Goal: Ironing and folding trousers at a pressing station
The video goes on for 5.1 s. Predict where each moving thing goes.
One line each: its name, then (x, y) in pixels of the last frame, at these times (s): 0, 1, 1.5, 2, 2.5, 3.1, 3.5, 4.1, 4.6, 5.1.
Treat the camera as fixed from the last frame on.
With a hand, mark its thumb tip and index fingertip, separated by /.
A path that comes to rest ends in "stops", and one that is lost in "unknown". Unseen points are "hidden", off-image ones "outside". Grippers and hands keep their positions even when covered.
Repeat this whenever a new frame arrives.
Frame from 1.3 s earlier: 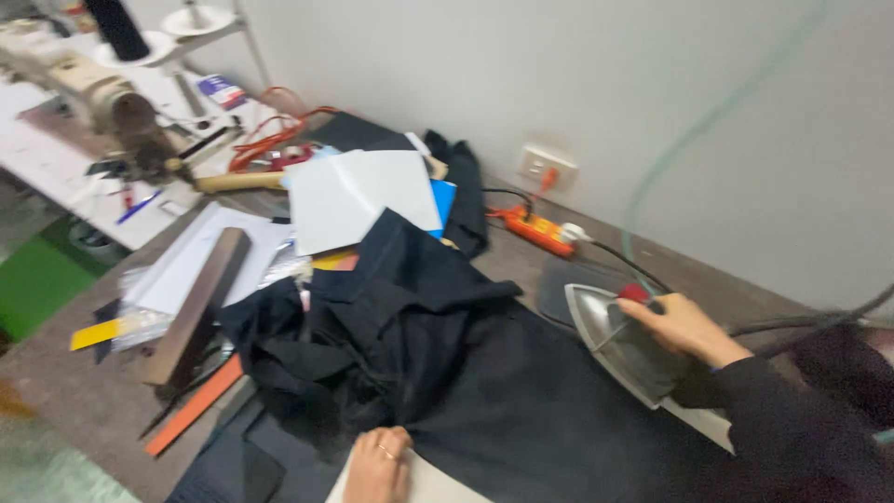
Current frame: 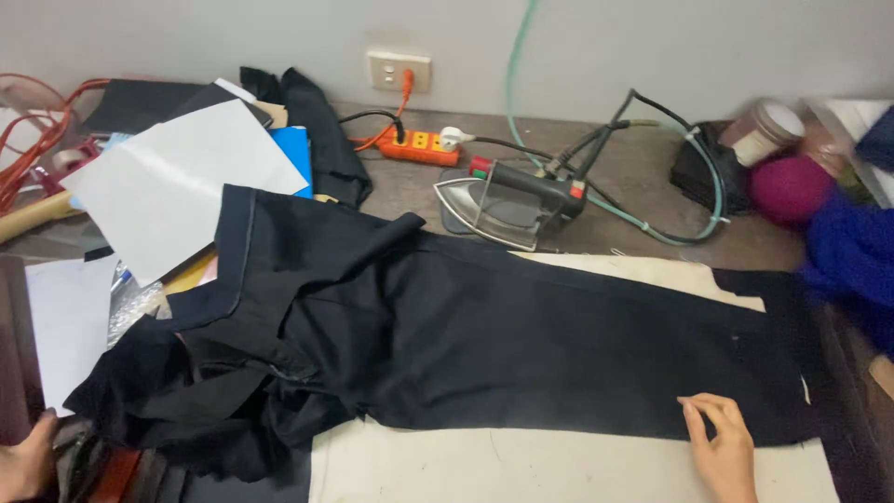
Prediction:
dark navy trousers: (433, 335) (433, 335) (433, 335) (433, 335) (433, 335) (435, 322) (443, 296) (408, 330) (371, 364) (463, 484)
brown wooden pressing block: (13, 356) (578, 413) (689, 422) (740, 421) (850, 391) outside stops
left hand: (58, 393)/(54, 434) (551, 437)/(540, 391) (655, 442)/(654, 395) (557, 395)/(561, 375) (407, 410)/(405, 397) (358, 393)/(358, 379) (327, 348)/(328, 334) (194, 349)/(214, 312) (100, 347)/(87, 313) (143, 404)/(144, 356)
right hand: (687, 408)/(680, 400) (817, 483)/(800, 471) (789, 469)/(785, 441) (714, 435)/(722, 395) (844, 423)/(878, 414) (754, 435)/(747, 421) (884, 377)/(868, 365) outside outside outside

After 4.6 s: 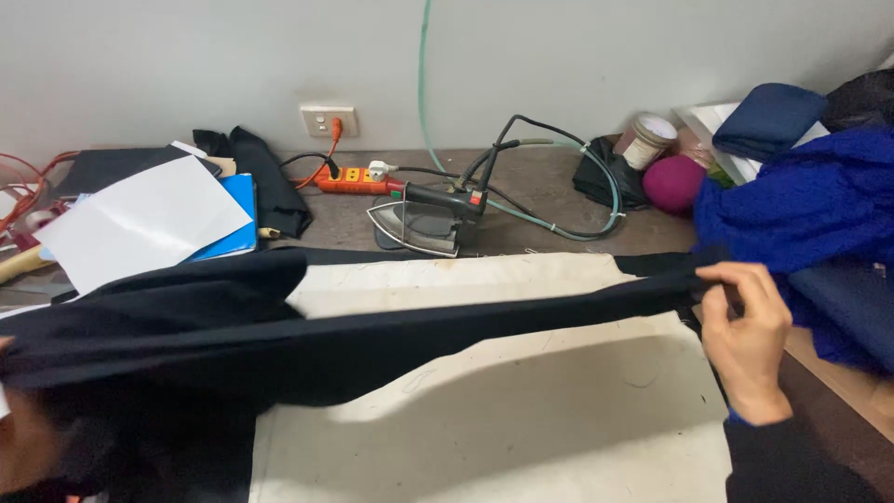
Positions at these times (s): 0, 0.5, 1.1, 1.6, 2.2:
dark navy trousers: (293, 356) (390, 460) (421, 424) (426, 409) (425, 411)
left hand: (58, 359)/(46, 329) (97, 413)/(98, 371) (306, 344)/(300, 348) (379, 343)/(384, 330) (343, 342)/(334, 327)
right hand: (725, 290)/(702, 276) (804, 411)/(785, 404) (670, 376)/(664, 377) (574, 357)/(584, 338) (643, 373)/(644, 353)

